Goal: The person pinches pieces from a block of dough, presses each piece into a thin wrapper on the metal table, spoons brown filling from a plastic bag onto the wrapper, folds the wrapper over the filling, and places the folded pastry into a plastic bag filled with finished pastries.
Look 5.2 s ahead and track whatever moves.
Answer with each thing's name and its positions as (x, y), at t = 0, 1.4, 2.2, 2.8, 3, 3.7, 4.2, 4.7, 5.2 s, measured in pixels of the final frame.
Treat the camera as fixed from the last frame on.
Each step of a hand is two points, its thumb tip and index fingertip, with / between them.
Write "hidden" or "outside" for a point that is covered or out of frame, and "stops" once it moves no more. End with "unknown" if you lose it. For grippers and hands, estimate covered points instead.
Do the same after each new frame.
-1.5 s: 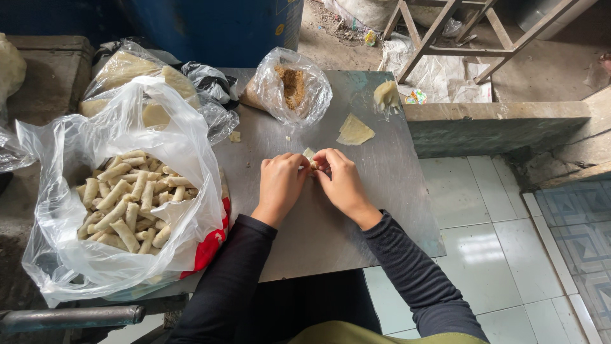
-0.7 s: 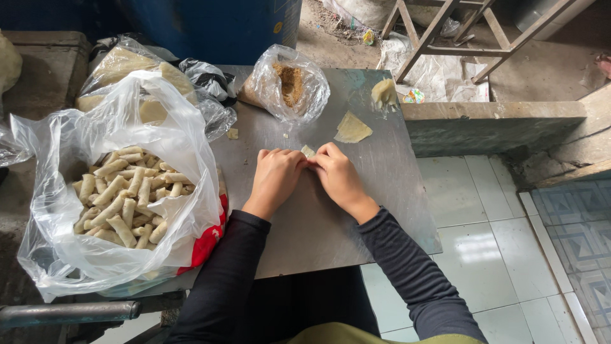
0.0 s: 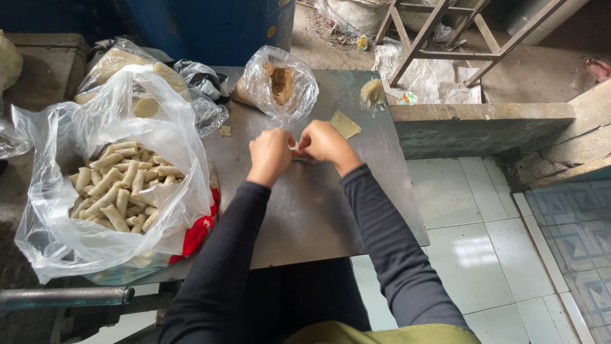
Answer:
thin dough wrapper (pastry roll): (297, 153) (297, 147) (293, 139) (87, 159) hidden hidden hidden hidden hidden
thin dough wrapper (pastry roll): hidden hidden hidden hidden hidden (339, 129) (346, 125) (353, 127) (297, 153)
thin dough wrapper (pastry roll): (345, 124) (345, 124) (337, 128) (339, 126) (337, 126) (343, 122) (381, 105) (392, 103) (328, 139)
left hand: (295, 152)/(290, 148) (294, 149)/(290, 148) (291, 135)/(285, 135) (118, 174)/(110, 175) (115, 169)/(103, 161) (323, 123)/(323, 119) (331, 116)/(328, 110) (346, 106)/(344, 107) (284, 152)/(279, 144)
right hand: (302, 152)/(302, 150) (301, 146)/(305, 145) (334, 126)/(337, 120) (356, 135)/(357, 125) (345, 137)/(345, 131) (350, 120)/(349, 116) (385, 104)/(382, 101) (394, 102)/(393, 98) (337, 144)/(331, 142)

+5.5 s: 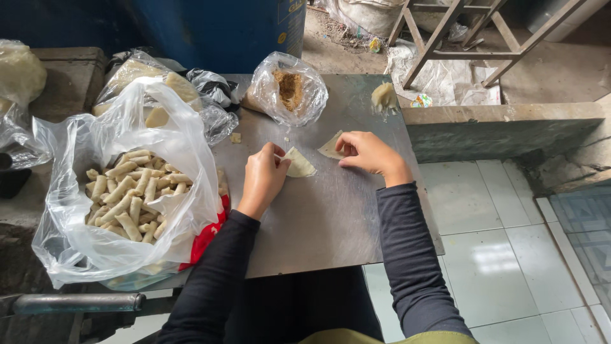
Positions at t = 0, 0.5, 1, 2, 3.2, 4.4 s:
thin dough wrapper (pastry roll): (331, 147) (323, 154) (310, 161) stops
small clear plastic spoon: hidden hidden hidden (286, 83) (318, 142) (317, 172)
right hand: (340, 163)/(340, 152) (346, 164)/(344, 157) (311, 116)/(308, 102) (284, 72)/(289, 71) (347, 136)/(339, 137) (339, 184)/(331, 177)

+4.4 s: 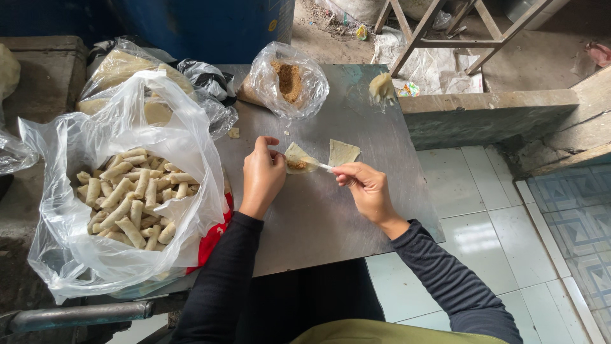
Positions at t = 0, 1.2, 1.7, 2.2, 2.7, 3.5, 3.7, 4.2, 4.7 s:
left hand: (277, 154)/(273, 142) (292, 163)/(286, 150) (293, 164)/(286, 154) (287, 163)/(286, 151) (287, 163)/(286, 151) (296, 169)/(290, 164) (294, 169)/(292, 167) (295, 156)/(287, 155) (296, 160)/(290, 158)
right hand: (343, 176)/(335, 170) (314, 162)/(318, 159) (315, 164)/(320, 160) (316, 164)/(319, 160) (316, 165)/(320, 159) (302, 170)/(299, 162) (300, 174)/(299, 162) (296, 154)/(298, 152) (301, 161)/(306, 154)

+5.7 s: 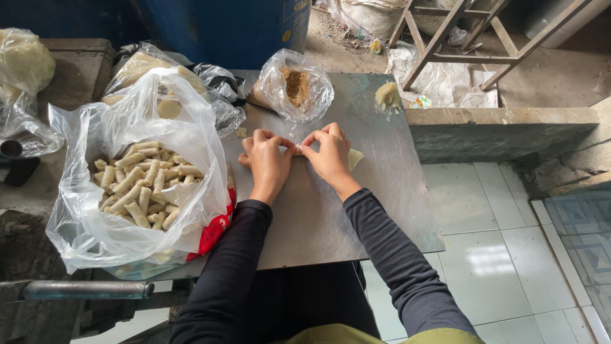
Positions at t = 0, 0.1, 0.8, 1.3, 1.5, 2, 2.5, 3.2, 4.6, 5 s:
thin dough wrapper (pastry roll): (298, 150) (298, 151) (299, 148) (297, 140) (298, 133) hidden hidden hidden hidden hidden
thin dough wrapper (pastry roll): (354, 158) (354, 158) (354, 158) (335, 164) (315, 143) (310, 158) stops
small clear plastic spoon: hidden hidden hidden hidden hidden hidden (302, 95) (309, 87) (328, 147) (320, 155)
left hand: (294, 151)/(290, 148) (295, 152)/(295, 149) (295, 141)/(286, 138) (297, 137)/(292, 137) (295, 136)/(291, 131) (104, 194)/(65, 180) (299, 170)/(287, 167) (291, 159)/(286, 151) (285, 163)/(283, 153) (285, 161)/(282, 152)
right hand: (300, 150)/(305, 148) (300, 151)/(304, 148) (301, 139)/(309, 135) (335, 163)/(340, 158) (314, 146)/(320, 143) (313, 111)/(311, 98) (308, 95)/(307, 93) (324, 77)/(320, 79) (355, 137)/(348, 139) (340, 152)/(334, 152)

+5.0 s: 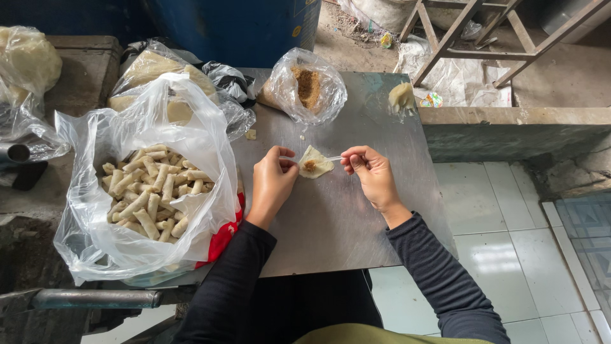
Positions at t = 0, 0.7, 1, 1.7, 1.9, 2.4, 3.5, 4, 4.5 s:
left hand: (294, 165)/(290, 155) (296, 165)/(292, 155) (295, 158)/(294, 153) (304, 168)/(301, 155) (307, 169)/(304, 156) (309, 170)/(306, 159) (309, 170)/(304, 165) (307, 158)/(304, 162) (308, 166)/(304, 166)
right hand: (350, 156)/(344, 156) (360, 169)/(354, 167) (362, 164)/(356, 163) (334, 111)/(340, 104) (332, 158)/(337, 151) (330, 161)/(333, 157) (320, 166)/(315, 164) (316, 158)/(313, 156) (317, 168)/(321, 160)

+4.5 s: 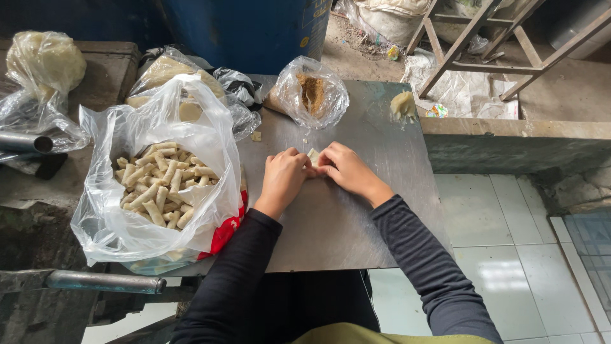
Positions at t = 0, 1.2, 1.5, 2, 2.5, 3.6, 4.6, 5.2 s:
large plastic bag of pastries: (161, 179) (161, 179) (161, 179) (161, 179) (161, 179) (161, 179) (173, 188) (171, 191)
left hand: (311, 169)/(306, 169) (309, 163)/(307, 159) (308, 168)/(305, 166) (308, 145)/(300, 139) (307, 161)/(306, 154) (214, 154)/(222, 153) (167, 116)/(171, 108) (164, 166)/(160, 120)
right hand: (319, 171)/(323, 163) (318, 160)/(321, 154) (320, 167)/(323, 165) (317, 147)/(319, 145) (321, 158)/(314, 154) (324, 145)/(334, 122) (233, 129)/(210, 122) (174, 110)/(158, 94)

